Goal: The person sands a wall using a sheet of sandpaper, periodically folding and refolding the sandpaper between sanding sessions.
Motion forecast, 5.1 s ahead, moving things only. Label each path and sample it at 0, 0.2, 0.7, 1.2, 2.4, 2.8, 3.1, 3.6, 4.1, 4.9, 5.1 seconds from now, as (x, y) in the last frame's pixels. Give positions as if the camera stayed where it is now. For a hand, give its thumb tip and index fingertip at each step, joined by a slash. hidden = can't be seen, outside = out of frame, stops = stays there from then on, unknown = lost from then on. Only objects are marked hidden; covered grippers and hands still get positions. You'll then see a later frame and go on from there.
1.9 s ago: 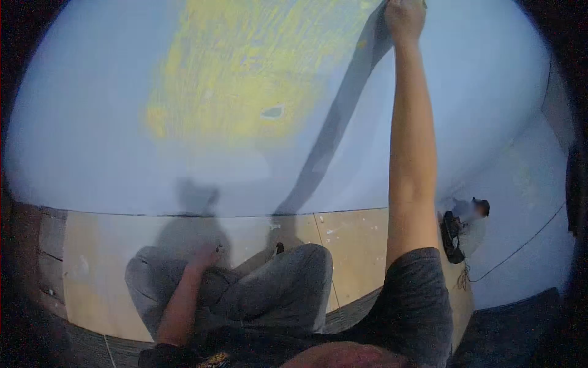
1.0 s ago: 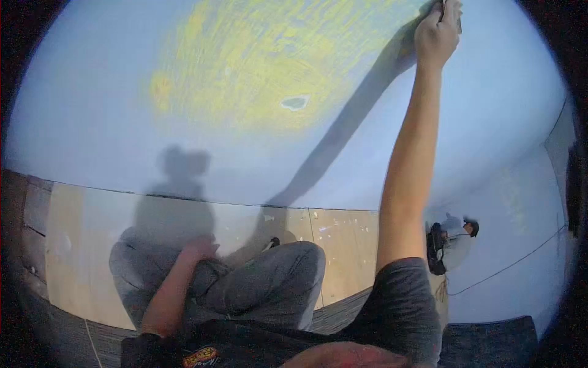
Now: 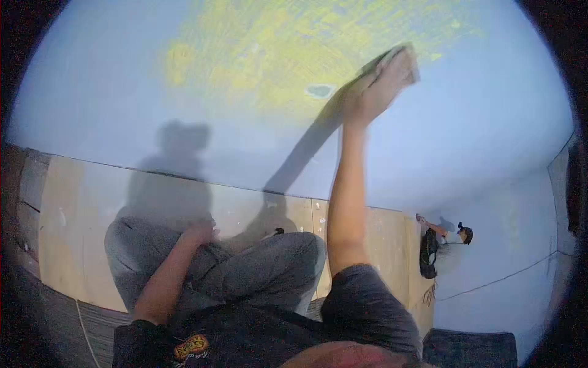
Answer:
folded brown sandpaper sheet: (401, 63) (305, 134) (485, 17) (299, 133) outside (248, 125) (318, 29) (241, 92) outside outside outside
left hand: (218, 231)/(213, 224) (217, 233)/(212, 228) (215, 235)/(209, 229) (207, 237)/(203, 229) (203, 234)/(196, 229) (206, 238)/(198, 232) (203, 237)/(196, 231) (208, 239)/(202, 233) (205, 239)/(194, 233) (209, 228)/(204, 223) (208, 222)/(201, 217)
right hand: (378, 67)/(402, 53) (290, 137)/(306, 121) (467, 15)/(482, 8) (281, 138)/(296, 116) unknown

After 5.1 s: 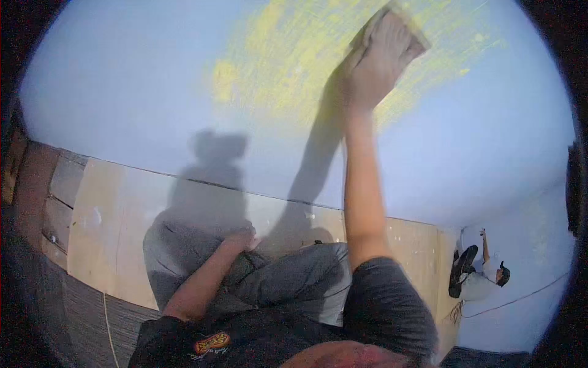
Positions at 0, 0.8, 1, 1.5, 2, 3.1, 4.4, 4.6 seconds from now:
folded brown sandpaper sheet: (395, 35) (249, 222) (257, 221) (253, 227) (252, 228) (236, 86) outside (232, 107)
left hand: (259, 240)/(252, 233) (255, 229)/(257, 215) (256, 222)/(254, 215) (259, 234)/(259, 225) (251, 227)/(250, 222) (241, 96)/(249, 65) outside (242, 111)/(236, 84)
right hand: (370, 38)/(387, 16) (250, 224)/(247, 218) (254, 223)/(253, 215) (256, 223)/(261, 213) (261, 225)/(264, 214) (271, 221)/(275, 206) (263, 223)/(267, 211) (261, 227)/(264, 215)

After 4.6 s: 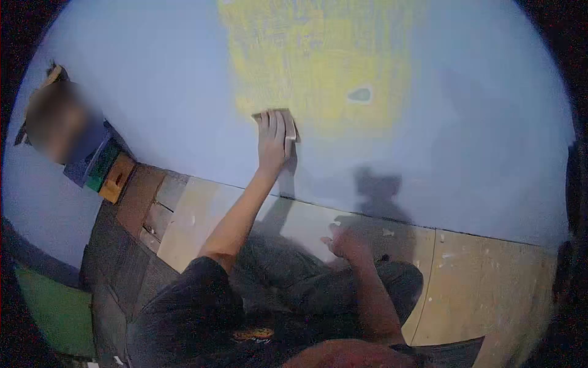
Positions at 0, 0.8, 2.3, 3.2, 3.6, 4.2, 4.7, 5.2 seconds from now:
folded brown sandpaper sheet: (277, 124) (273, 120) (289, 101) (301, 140) (263, 7) (282, 102) (286, 112) outside
left hand: (287, 126)/(277, 105) (282, 125)/(273, 104) (298, 112)/(293, 88) (305, 148)/(307, 124) (283, 26)/outside (295, 113)/(289, 88) (299, 122)/(293, 99) outside

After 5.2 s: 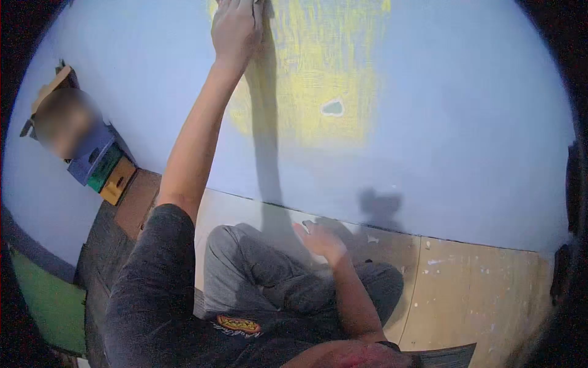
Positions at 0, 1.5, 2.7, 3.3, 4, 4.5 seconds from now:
folded brown sandpaper sheet: (243, 4) (304, 240) outside (328, 100) (284, 126) (262, 105)
left hand: (258, 10)/outside (293, 240)/(292, 238) (303, 237)/(305, 233) (298, 240)/(300, 235) (294, 245)/(295, 242) (296, 250)/(296, 246)
right hand: (295, 225)/(306, 225) (310, 241)/(310, 228) (295, 9)/outside (316, 108)/(319, 78) (289, 132)/(267, 120) (268, 107)/(250, 93)

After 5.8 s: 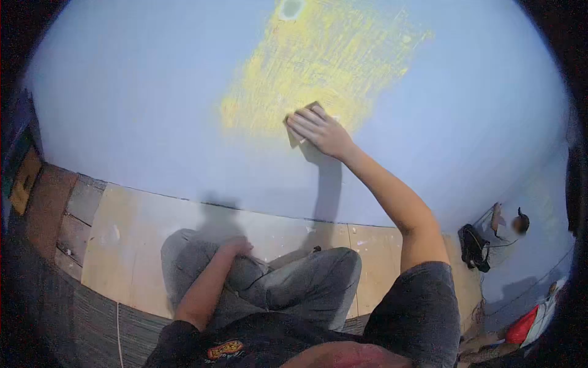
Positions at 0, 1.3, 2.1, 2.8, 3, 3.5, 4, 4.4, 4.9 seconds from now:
folded brown sandpaper sheet: (304, 124) (311, 121) (285, 143) (284, 120) (397, 14) (261, 210) (263, 238) (269, 234) (270, 227)
left hand: (251, 248)/(247, 244) (251, 245)/(246, 247) (251, 248)/(245, 245) (252, 248)/(247, 243) (254, 247)/(250, 244) (252, 248)/(245, 240) (262, 239)/(258, 233) (261, 240)/(258, 232) (264, 233)/(261, 224)
right hand: (308, 130)/(292, 116) (311, 126)/(302, 108) (292, 146)/(273, 137) (295, 121)/(274, 113) (385, 25)/(378, 6) (265, 219)/(257, 206) (264, 238)/(260, 232) (276, 236)/(274, 227) (276, 232)/(275, 222)

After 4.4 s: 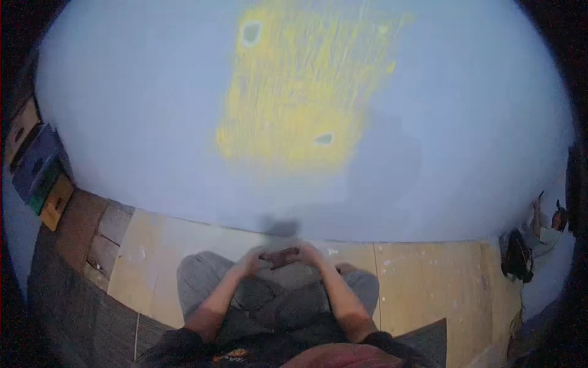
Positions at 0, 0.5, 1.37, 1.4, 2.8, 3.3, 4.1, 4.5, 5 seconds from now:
folded brown sandpaper sheet: (281, 257) (281, 250) (293, 21) (293, 23) (280, 103) (288, 255) (282, 263) (311, 170) (339, 53)
left hand: (271, 263)/(270, 254) (276, 255)/(275, 246) (301, 35)/(303, 6) (303, 37)/(302, 6) (284, 118)/(296, 97) (286, 260)/(285, 256) (279, 265)/(278, 259) (273, 255)/(272, 252) (280, 263)/(279, 261)
right hand: (288, 258)/(288, 250) (284, 255)/(285, 245) (293, 259)/(296, 249) (293, 259)/(296, 249) (291, 265)/(293, 254) (288, 257)/(288, 246) (285, 268)/(278, 260) (312, 179)/(302, 161) (329, 65)/(325, 36)

